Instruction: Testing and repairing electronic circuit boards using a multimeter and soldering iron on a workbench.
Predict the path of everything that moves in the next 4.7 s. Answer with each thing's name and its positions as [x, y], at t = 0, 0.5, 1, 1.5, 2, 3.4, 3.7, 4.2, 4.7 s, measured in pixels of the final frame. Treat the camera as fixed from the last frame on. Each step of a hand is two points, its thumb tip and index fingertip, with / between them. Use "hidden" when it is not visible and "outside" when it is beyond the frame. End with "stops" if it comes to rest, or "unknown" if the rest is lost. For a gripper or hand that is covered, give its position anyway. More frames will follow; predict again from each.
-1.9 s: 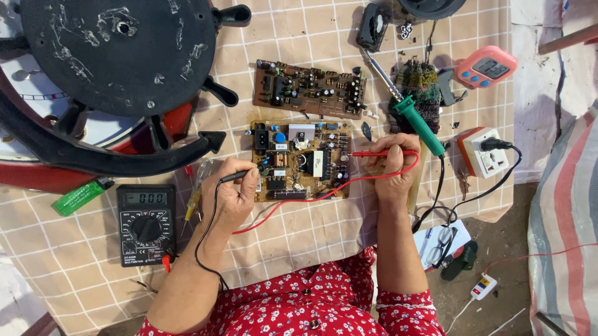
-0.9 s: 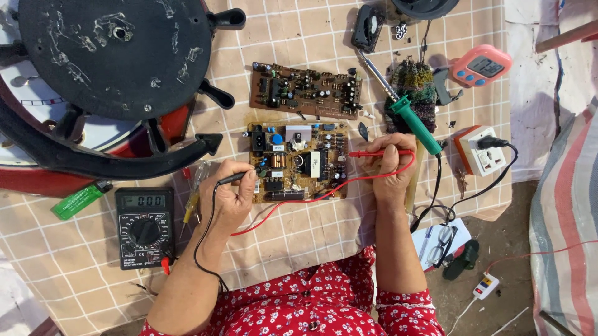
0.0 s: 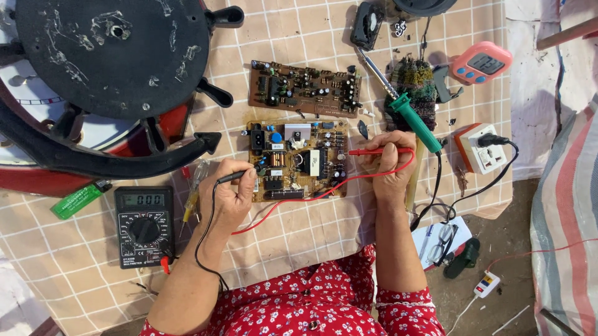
black multimeter probe: [233, 175] [233, 175] [233, 176] [233, 186] [236, 201] [234, 204] [233, 201] stops
red multimeter probe: [370, 151] [371, 151] [372, 152] [377, 172] [384, 183] [368, 177] [367, 176] [368, 172] [367, 167]
left hand: [254, 171]/[252, 169] [253, 170]/[251, 169] [253, 169]/[251, 169] [253, 180]/[253, 180] [255, 195]/[256, 194] [253, 200]/[253, 194] [253, 198]/[252, 193] [254, 196]/[254, 192] [250, 191]/[249, 187]
right hand: [392, 142]/[387, 139] [393, 143]/[388, 138] [392, 141]/[387, 138] [397, 165]/[385, 163] [406, 179]/[395, 173] [384, 172]/[383, 167] [383, 171]/[382, 166] [384, 167]/[385, 161] [389, 162]/[386, 159]

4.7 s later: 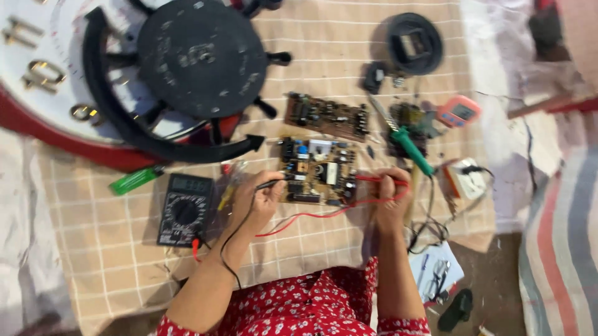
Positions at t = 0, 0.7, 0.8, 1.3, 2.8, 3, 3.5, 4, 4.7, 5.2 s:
left hand: [284, 180]/[283, 178] [301, 284]/[281, 275] [275, 230]/[269, 215] [287, 172]/[283, 159] [293, 167]/[291, 169] [292, 167]/[291, 168] [293, 166]/[292, 168] [292, 167]/[291, 169] [291, 166]/[289, 167] [287, 167]/[286, 169]
right hand: [392, 175]/[390, 173] [386, 174]/[382, 174] [386, 174]/[386, 174] [389, 174]/[389, 173] [398, 176]/[395, 177] [397, 176]/[394, 176] [396, 177]/[393, 178] [393, 178]/[390, 180] [384, 181]/[378, 182] [395, 179]/[392, 179]

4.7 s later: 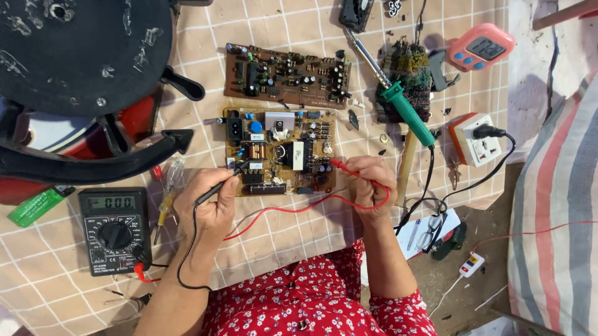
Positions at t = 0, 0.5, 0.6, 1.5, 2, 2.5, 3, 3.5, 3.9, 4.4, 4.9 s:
left hand: [234, 173]/[233, 173] [230, 173]/[231, 175] [230, 174]/[229, 175] [230, 175]/[230, 174] [227, 177]/[228, 177] stops
right hand: [363, 179]/[358, 176] [379, 173]/[375, 170] [377, 174]/[374, 171] [371, 170]/[369, 166] [372, 169]/[372, 165] [377, 169]/[376, 167] [370, 170]/[369, 168] [378, 171]/[375, 170] stops

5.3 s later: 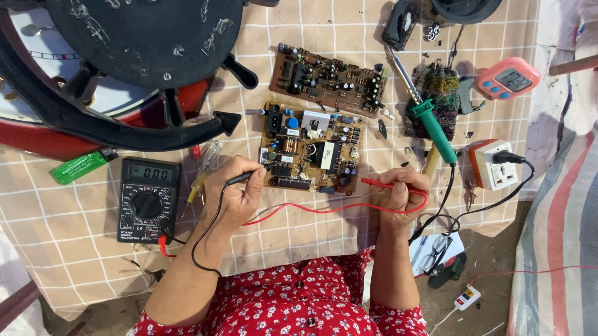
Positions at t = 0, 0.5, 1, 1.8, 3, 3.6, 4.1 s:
left hand: [264, 168]/[265, 171] [265, 167]/[265, 171] [264, 166]/[263, 170] [263, 170]/[262, 173] [262, 176]/[261, 183] [260, 175]/[258, 181] [261, 169]/[260, 178]
right hand: [408, 181]/[406, 179] [396, 177]/[394, 177] [393, 178]/[390, 176] [393, 180]/[389, 178] [393, 180]/[393, 174] [409, 181]/[400, 183] [396, 180]/[394, 178]

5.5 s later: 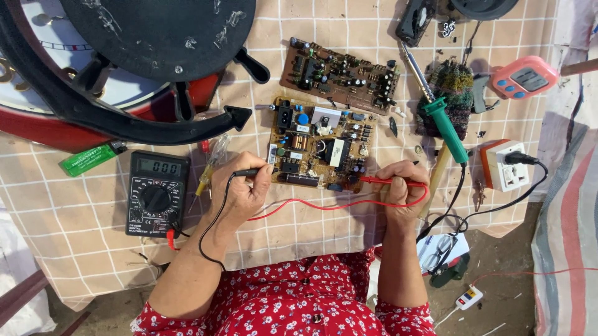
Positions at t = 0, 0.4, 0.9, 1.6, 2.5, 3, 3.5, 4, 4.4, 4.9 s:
right hand: [404, 175]/[402, 172] [403, 175]/[401, 172] [406, 184]/[404, 180] [392, 183]/[390, 180] [390, 184]/[388, 181] [391, 182]/[388, 179] [389, 184]/[386, 179] stops

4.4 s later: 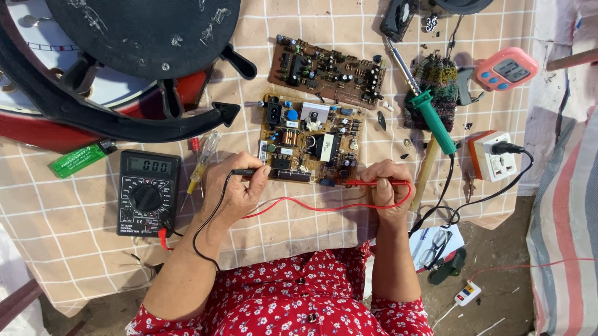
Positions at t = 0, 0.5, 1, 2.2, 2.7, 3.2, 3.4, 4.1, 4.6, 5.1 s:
black multimeter probe: [245, 172] [245, 171] [245, 172] [246, 172] [247, 174] [231, 180] [237, 184] [241, 153] [244, 154] [240, 157]
red multimeter probe: [367, 183] [367, 183] [366, 182] [367, 181] [372, 183] [401, 174] [400, 172] [394, 141] [394, 135] [402, 132]
left hand: [269, 166]/[262, 173] [268, 166]/[262, 172] [268, 167]/[262, 173] [271, 168]/[265, 172] [271, 170]/[266, 175] [257, 168]/[258, 173] [260, 172]/[261, 172] [263, 144]/[262, 142] [263, 144]/[263, 136] [259, 142]/[254, 137]
right hand: [384, 178]/[382, 174] [382, 179]/[379, 175] [382, 177]/[378, 173] [384, 173]/[380, 168] [383, 175]/[381, 169] [414, 179]/[416, 168] [410, 178]/[409, 168] [415, 131]/[413, 129] [410, 129]/[404, 129] [414, 130]/[400, 129]

